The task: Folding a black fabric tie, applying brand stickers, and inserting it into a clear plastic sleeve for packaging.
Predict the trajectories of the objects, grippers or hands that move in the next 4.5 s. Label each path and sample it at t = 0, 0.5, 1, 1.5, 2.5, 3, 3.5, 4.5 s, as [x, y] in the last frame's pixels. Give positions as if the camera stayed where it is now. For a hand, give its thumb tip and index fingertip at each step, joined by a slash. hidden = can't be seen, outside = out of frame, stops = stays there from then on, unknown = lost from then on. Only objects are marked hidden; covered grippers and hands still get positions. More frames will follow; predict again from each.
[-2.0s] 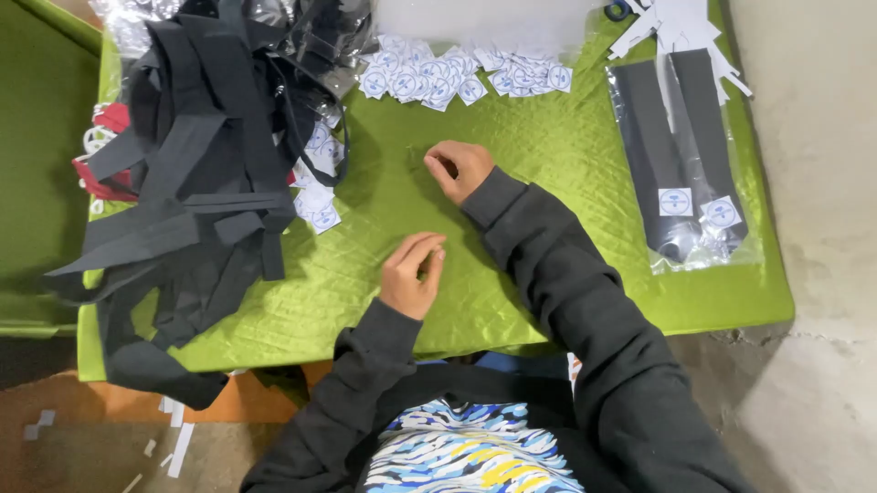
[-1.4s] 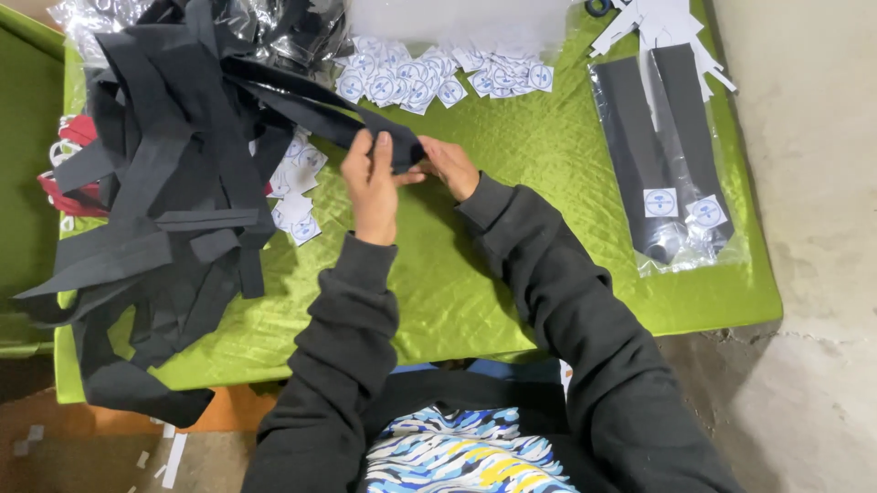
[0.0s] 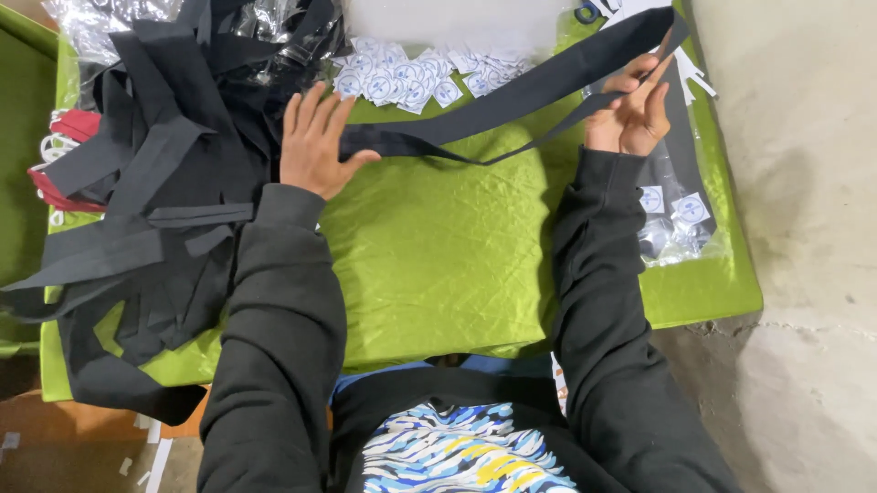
black fabric necktie: [514, 99] [435, 54] [499, 121] [481, 132] [419, 156] [411, 153] [410, 148] [406, 158]
left hand: [377, 152]/[352, 96] [172, 70]/[181, 45] [304, 182]/[306, 162] [374, 168]/[360, 148] [462, 213]/[461, 207] [446, 159]/[455, 160] [433, 159]/[417, 133] [408, 154]/[397, 131]
right hand: [663, 88]/[669, 38] [668, 80]/[680, 36] [682, 74]/[658, 88] [579, 88]/[570, 94] [479, 115]/[474, 98] [439, 133]/[449, 125] [443, 138]/[426, 129] [467, 153]/[461, 97]

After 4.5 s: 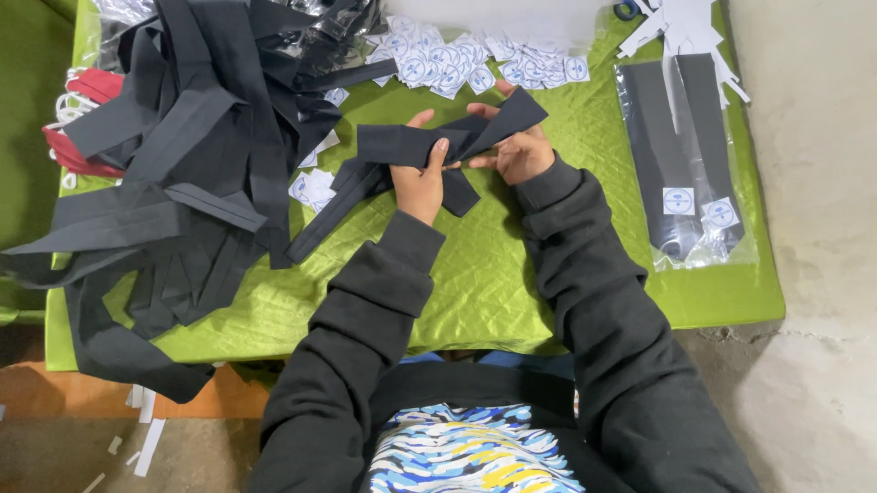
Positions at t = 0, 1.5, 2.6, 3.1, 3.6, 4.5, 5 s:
black fabric necktie: [438, 142] [392, 157] [396, 143] [398, 143] [409, 144] [397, 135] [395, 143]
left hand: [442, 138]/[431, 113] [277, 97]/[258, 98] [362, 121]/[288, 112] [454, 150]/[460, 193] [478, 151]/[481, 159] [452, 140]/[424, 98] [453, 143]/[435, 115]
right hand: [500, 141]/[498, 83] [469, 188]/[485, 163] [490, 131]/[499, 121] [476, 152]/[483, 104] [487, 130]/[460, 121] [464, 174]/[474, 180] [464, 165]/[467, 158]

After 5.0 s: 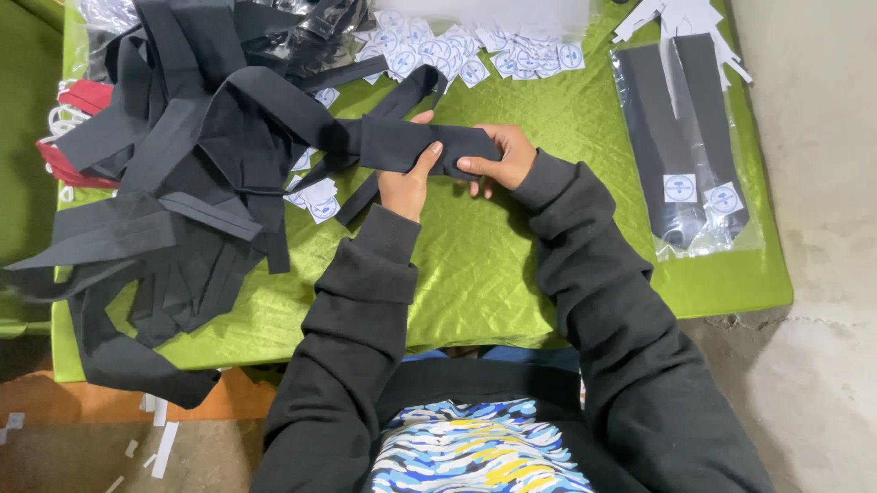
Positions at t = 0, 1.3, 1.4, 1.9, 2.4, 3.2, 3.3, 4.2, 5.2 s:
black fabric necktie: [384, 142] [387, 146] [387, 146] [397, 132] [403, 114] [395, 145] [395, 145] [402, 140] [415, 128]
left hand: [442, 140]/[423, 112] [431, 147]/[417, 131] [434, 141]/[421, 124] [459, 162]/[444, 152] [440, 147]/[454, 138] [440, 148]/[449, 160] [445, 147]/[449, 142] [443, 147]/[446, 162] [444, 158]/[440, 140]
right hand: [454, 162]/[458, 155] [490, 110]/[476, 144] [478, 119]/[471, 141] [461, 172]/[466, 162] [455, 151]/[462, 158] [463, 143]/[467, 169] [463, 144]/[467, 168] [450, 145]/[457, 158] [460, 144]/[469, 163]

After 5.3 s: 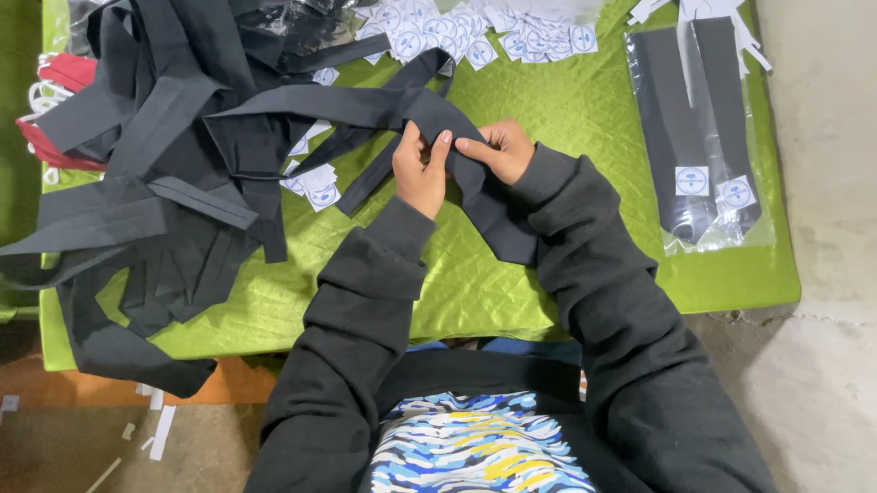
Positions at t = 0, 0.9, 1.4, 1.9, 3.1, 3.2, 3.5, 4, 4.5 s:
black fabric necktie: [418, 110] [422, 137] [432, 125] [438, 122] [456, 119] [455, 116] [455, 128] [445, 152] [451, 158]
left hand: [441, 134]/[433, 113] [459, 150]/[465, 121] [457, 164]/[456, 130] [466, 161]/[471, 152] [458, 147]/[444, 113] [460, 151]/[452, 116] [472, 145]/[446, 100] [440, 118]/[439, 129] [448, 130]/[442, 126]
right hand: [462, 138]/[472, 155] [456, 120]/[462, 133] [454, 130]/[465, 139] [452, 127]/[456, 139] [469, 129]/[477, 154] [469, 124]/[475, 151] [461, 123]/[469, 148] [434, 174]/[466, 171] [449, 136]/[453, 145]

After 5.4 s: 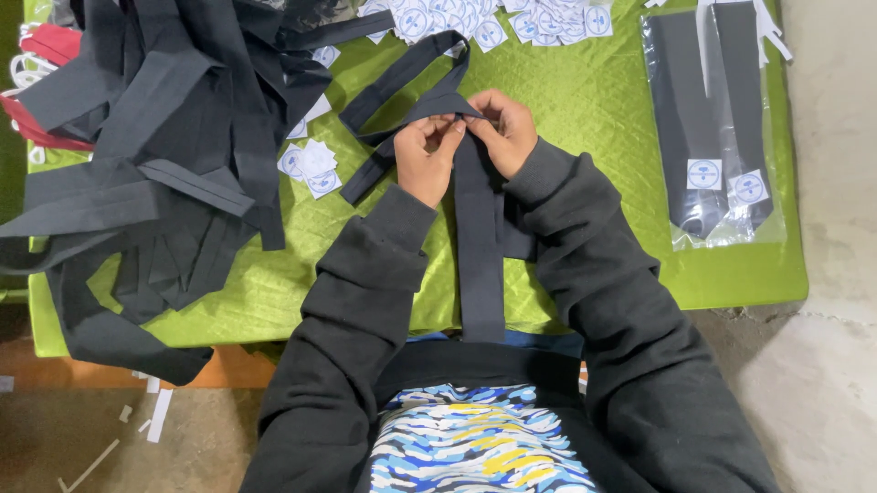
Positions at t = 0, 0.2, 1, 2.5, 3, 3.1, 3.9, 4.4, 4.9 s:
black fabric necktie: [469, 148] [477, 144] [471, 143] [480, 87] [480, 101] [479, 99] [454, 117] stops
left hand: [460, 124]/[462, 123] [471, 149]/[469, 89] [458, 122]/[455, 107] [431, 111]/[407, 73] [412, 100]/[417, 75] [411, 103]/[415, 76] [479, 133]/[461, 81] [457, 125]/[448, 101] [461, 124]/[452, 105]
right hand: [465, 112]/[463, 112] [482, 106]/[476, 102] [475, 115]/[473, 104] [731, 35]/outside [548, 51]/[586, 2] [580, 50]/outside [471, 123]/[469, 124] [468, 111]/[465, 109] [472, 114]/[473, 116]

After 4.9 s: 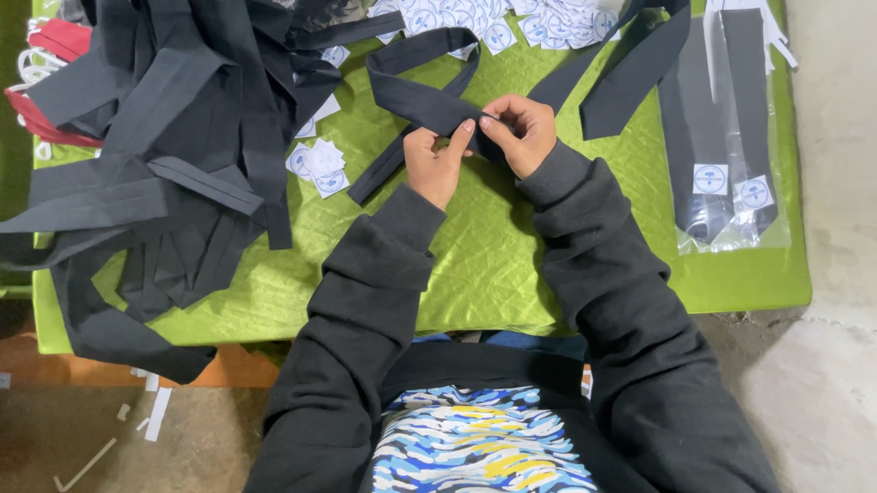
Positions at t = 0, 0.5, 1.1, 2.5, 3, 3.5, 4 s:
left hand: [469, 126]/[460, 107] [459, 134]/[454, 123] [457, 136]/[459, 127] [455, 132]/[464, 138] [440, 112]/[439, 89] [442, 104]/[370, 64] [438, 111]/[429, 85]
right hand: [481, 116]/[482, 118] [481, 121]/[476, 118] [490, 122]/[481, 121] [485, 124]/[478, 124] [498, 123]/[489, 116] [445, 152]/[468, 89] [532, 96]/[486, 102]

